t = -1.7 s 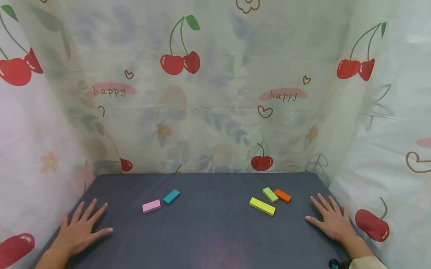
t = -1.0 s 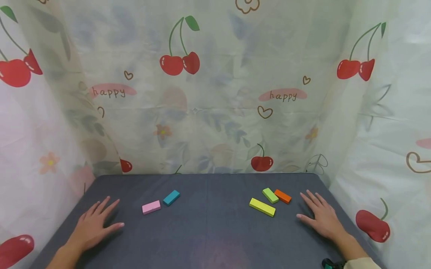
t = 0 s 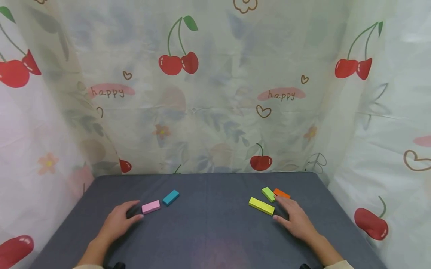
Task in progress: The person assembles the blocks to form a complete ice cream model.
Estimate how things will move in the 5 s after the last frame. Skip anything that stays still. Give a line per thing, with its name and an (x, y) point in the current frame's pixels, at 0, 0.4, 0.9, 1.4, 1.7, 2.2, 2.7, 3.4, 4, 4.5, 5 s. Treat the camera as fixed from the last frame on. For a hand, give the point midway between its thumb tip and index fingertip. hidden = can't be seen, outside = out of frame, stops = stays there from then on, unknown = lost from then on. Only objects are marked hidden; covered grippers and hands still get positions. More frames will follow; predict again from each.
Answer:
pink block: (151, 207) (151, 207) (151, 207) (152, 207) (153, 207) (160, 208) (170, 208) (186, 208) (196, 209) (202, 209) (210, 210)
long yellow block: (262, 206) (262, 206) (261, 206) (260, 207) (259, 208) (256, 211) (253, 213) (245, 216) (237, 219) (231, 223) (228, 225)
left hand: (145, 206) (145, 206) (147, 206) (149, 206) (150, 207) (156, 207) (167, 207) (182, 207) (192, 207) (198, 208) (206, 208)
right hand: (271, 204) (266, 207) (265, 208) (264, 211) (263, 212) (259, 214) (254, 217) (248, 220) (240, 224) (235, 228) (229, 231)

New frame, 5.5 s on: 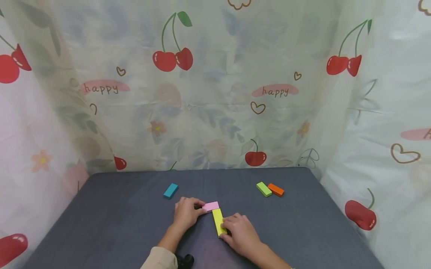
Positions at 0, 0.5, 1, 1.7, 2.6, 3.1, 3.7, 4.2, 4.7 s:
left hand: (206, 204) (207, 205) (207, 205) (208, 205) (211, 208) (216, 216) stops
right hand: (220, 228) (216, 231) (215, 232) (214, 231) (221, 222) (231, 219) (237, 217) (241, 203) (248, 190)

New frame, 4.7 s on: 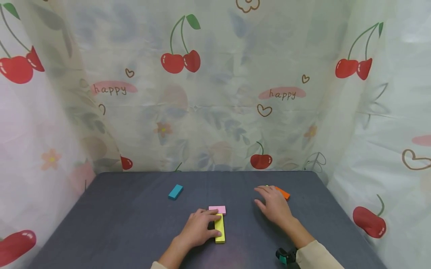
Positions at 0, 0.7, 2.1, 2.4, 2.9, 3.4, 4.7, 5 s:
lime green block: (269, 193) (268, 193) (255, 192) (250, 192) (243, 193) (234, 194) (219, 200) (219, 200)
right hand: (253, 193) (263, 193) (251, 194) (247, 195) (240, 196) (232, 197) (220, 202) (220, 203)

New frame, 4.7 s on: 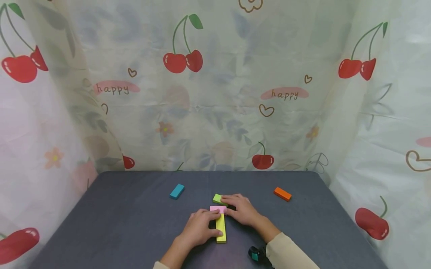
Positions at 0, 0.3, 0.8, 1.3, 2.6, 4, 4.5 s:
right hand: (222, 202) (221, 203) (221, 204) (220, 204) (244, 196) (280, 191) (279, 191)

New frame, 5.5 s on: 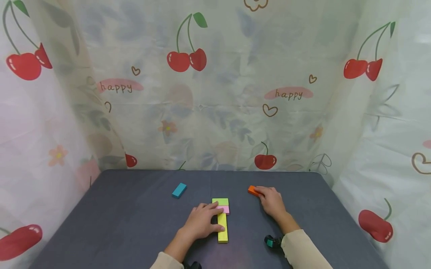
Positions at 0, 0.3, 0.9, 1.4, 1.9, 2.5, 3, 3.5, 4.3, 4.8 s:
orange block: (255, 191) (247, 191) (233, 193) (225, 194) (222, 195) stops
right hand: (255, 189) (247, 189) (234, 190) (227, 191) (223, 193) (222, 193) (221, 193) (222, 202) unknown

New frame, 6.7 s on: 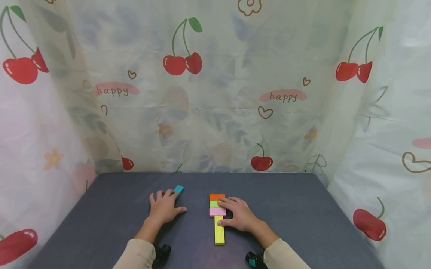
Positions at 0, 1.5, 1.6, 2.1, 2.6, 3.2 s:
teal blue block: (177, 191) (195, 189) (196, 190) (203, 191) (209, 190) (214, 190)
left hand: (184, 197) (198, 196) (200, 196) (204, 197) (210, 197) (215, 197)

